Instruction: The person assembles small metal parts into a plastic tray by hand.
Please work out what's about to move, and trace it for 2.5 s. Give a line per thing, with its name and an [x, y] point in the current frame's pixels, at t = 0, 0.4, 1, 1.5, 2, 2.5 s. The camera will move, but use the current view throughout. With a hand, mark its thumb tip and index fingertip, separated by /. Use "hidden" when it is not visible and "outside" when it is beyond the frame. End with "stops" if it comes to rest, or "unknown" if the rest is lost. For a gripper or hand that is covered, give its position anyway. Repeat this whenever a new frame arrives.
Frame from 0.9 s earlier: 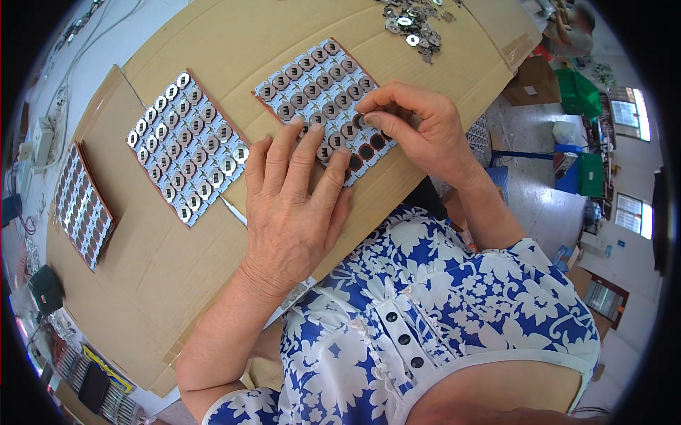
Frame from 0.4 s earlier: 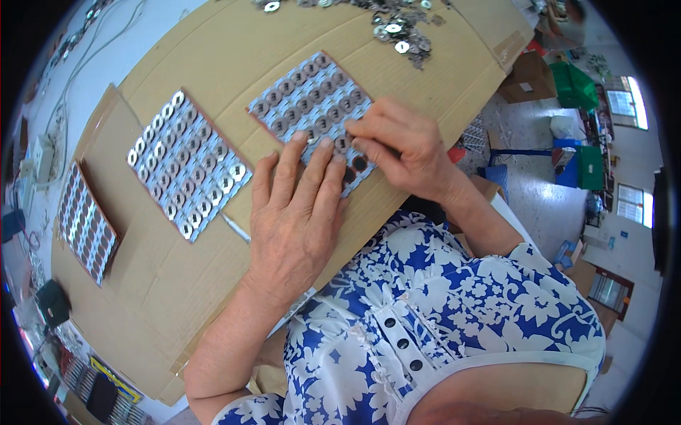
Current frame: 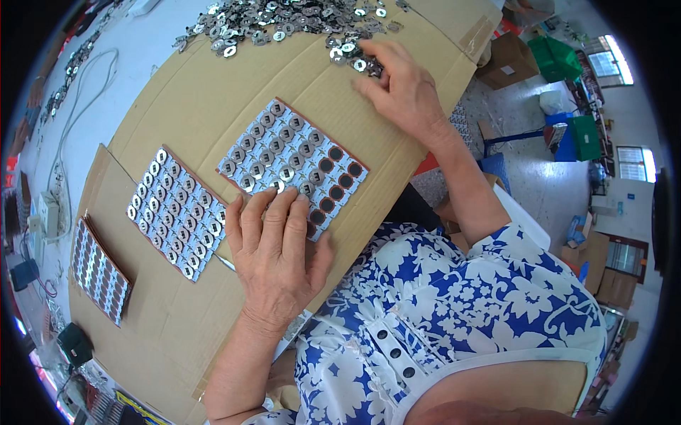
small slotted metal disc: hidden [347, 73] [327, 135] [326, 169] stops
left hand: [317, 236]/[304, 199] [322, 240]/[301, 205] [321, 238]/[308, 194] [321, 235]/[317, 191] stops
right hand: [366, 82]/[363, 61] [356, 80]/[354, 74] [334, 138]/[322, 130] [335, 169]/[330, 161] [334, 174]/[327, 165] [365, 107]/[353, 99]

